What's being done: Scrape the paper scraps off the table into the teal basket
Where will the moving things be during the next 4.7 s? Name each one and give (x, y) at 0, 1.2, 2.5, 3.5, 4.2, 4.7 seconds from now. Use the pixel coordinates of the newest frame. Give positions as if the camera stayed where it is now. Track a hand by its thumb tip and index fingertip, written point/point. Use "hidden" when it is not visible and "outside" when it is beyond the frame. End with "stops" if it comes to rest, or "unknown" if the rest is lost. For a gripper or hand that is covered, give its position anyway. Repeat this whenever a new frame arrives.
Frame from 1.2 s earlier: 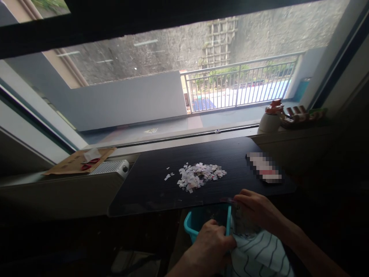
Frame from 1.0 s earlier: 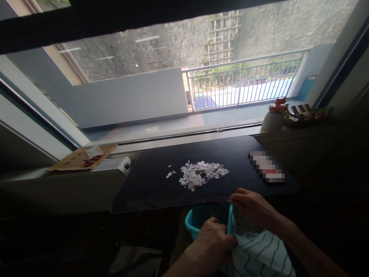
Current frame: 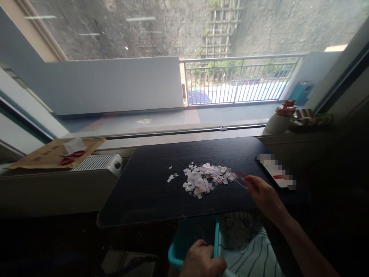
teal plastic basket: (195, 241) (199, 238) (200, 237) (200, 238) (200, 238) (203, 236)
pink transparent plastic scraper: (239, 180) (233, 183) (237, 188) (248, 190) (251, 186) (254, 193)
bin lined with striped cloth: (247, 246) (250, 244) (254, 248) (253, 248) (253, 247) (257, 246)
left hand: outside/(218, 268) (227, 267)/(225, 262) (226, 267)/(229, 265) (227, 269)/(231, 264) (225, 266)/(230, 265) (227, 263)/(233, 263)
right hand: (247, 182)/(244, 180) (243, 185)/(240, 183) (247, 190)/(243, 189) (254, 192)/(251, 191) (259, 189)/(256, 188) (262, 194)/(257, 192)

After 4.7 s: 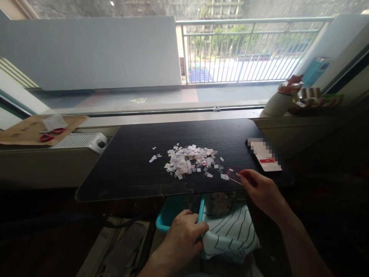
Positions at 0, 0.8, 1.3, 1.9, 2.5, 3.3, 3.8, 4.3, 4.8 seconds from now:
teal plastic basket: (180, 213) (181, 221) (177, 224) (179, 224) (180, 221) (180, 223) (179, 224) (181, 223) (182, 221)
pink transparent plastic scraper: (235, 176) (239, 177) (231, 176) (231, 178) (233, 182) (229, 179) (223, 177) (242, 190) (228, 180)
bin lined with striped cloth: (229, 223) (232, 232) (228, 228) (228, 227) (228, 227) (230, 227) (229, 229) (233, 228) (233, 227)
left hand: (199, 236)/(204, 236) (205, 244)/(209, 242) (203, 244)/(206, 242) (202, 246)/(207, 241) (201, 243)/(207, 237) (201, 247)/(207, 240) (202, 248)/(208, 242) (204, 245)/(210, 241) (205, 246)/(209, 240)
right hand: (241, 177)/(238, 175) (245, 181)/(241, 177) (238, 176)/(234, 174) (240, 180)/(237, 178) (239, 183)/(237, 184) (236, 183)/(233, 181) (229, 180)/(226, 179) (251, 192)/(250, 196) (239, 185)/(235, 183)

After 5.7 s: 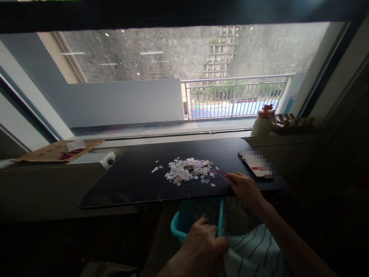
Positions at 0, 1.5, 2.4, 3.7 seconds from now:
teal plastic basket: (198, 220) (193, 225) (194, 222) (188, 225)
pink transparent plastic scraper: (223, 175) (212, 182) (220, 188) (208, 173)
bin lined with striped cloth: (250, 238) (246, 240) (248, 239) (240, 238)
left hand: (221, 259)/(219, 254) (215, 266)/(216, 260) (218, 259)/(218, 254) (213, 265)/(211, 258)
right hand: (228, 179)/(224, 179) (221, 184)/(217, 186) (231, 189)/(226, 192) (215, 176)/(212, 179)

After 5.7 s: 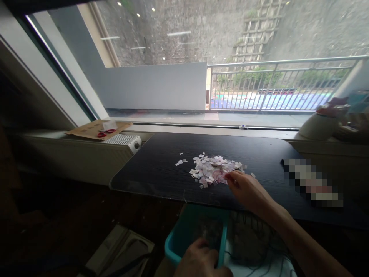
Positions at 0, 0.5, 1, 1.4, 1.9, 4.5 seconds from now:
teal plastic basket: (198, 237) (200, 237) (202, 237) (197, 237) (194, 229) (185, 249)
pink transparent plastic scraper: (220, 176) (222, 181) (220, 183) (225, 184) (232, 188) (248, 208)
bin lined with striped cloth: (256, 250) (257, 245) (257, 240) (253, 241) (249, 235) (255, 261)
right hand: (230, 179)/(227, 182) (232, 184)/(231, 190) (230, 186)/(228, 192) (237, 186)/(237, 192) (240, 190)/(238, 194) (258, 208)/(258, 217)

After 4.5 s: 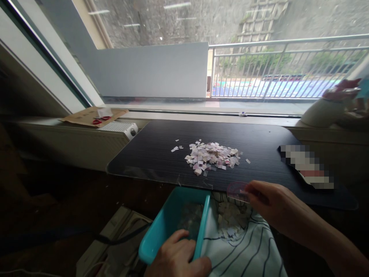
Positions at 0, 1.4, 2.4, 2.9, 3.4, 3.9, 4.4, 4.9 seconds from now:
teal plastic basket: (176, 226) (194, 214) (188, 216) (189, 216) (190, 215) stops
pink transparent plastic scraper: (238, 191) (213, 183) (213, 169) (206, 175) (201, 173) (200, 179) (213, 166) (227, 170)
bin lined with striped cloth: (240, 236) (249, 226) (243, 224) (244, 225) (244, 224) (243, 224) stops
left hand: (204, 269)/(201, 271) (218, 244)/(212, 249) (214, 243)/(209, 249) (217, 244)/(211, 249) (215, 245)/(209, 247) (213, 242)/(208, 246) (212, 238)/(207, 246) (211, 237)/(209, 244)
right hand: (247, 191)/(247, 199) (224, 181)/(220, 186) (220, 173)/(217, 175) (215, 176)/(212, 179) (212, 175)/(208, 180) (212, 181)/(207, 186) (224, 171)/(218, 173) (235, 172)/(232, 173)

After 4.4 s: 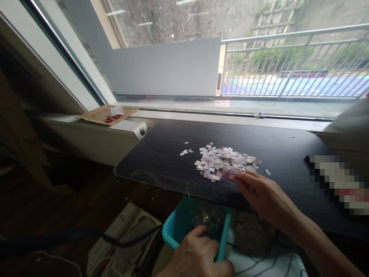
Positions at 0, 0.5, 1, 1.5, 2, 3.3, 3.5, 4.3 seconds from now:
teal plastic basket: (197, 228) (197, 227) (198, 227) (198, 227) (200, 228) (204, 227) stops
pink transparent plastic scraper: (227, 176) (244, 182) (246, 180) (246, 185) (241, 186) (238, 183) stops
bin lined with striped cloth: (262, 246) (263, 248) (264, 251) (264, 248) (266, 250) (272, 252) stops
left hand: (225, 263)/(219, 271) (225, 263)/(221, 270) (227, 262)/(222, 271) (228, 259)/(222, 269) (229, 260)/(223, 271) (234, 262)/(228, 268) stops
right hand: (241, 184)/(234, 184) (255, 186)/(250, 186) (257, 185)/(251, 185) (256, 191)/(251, 190) (254, 191)/(249, 193) (251, 186)/(244, 189) stops

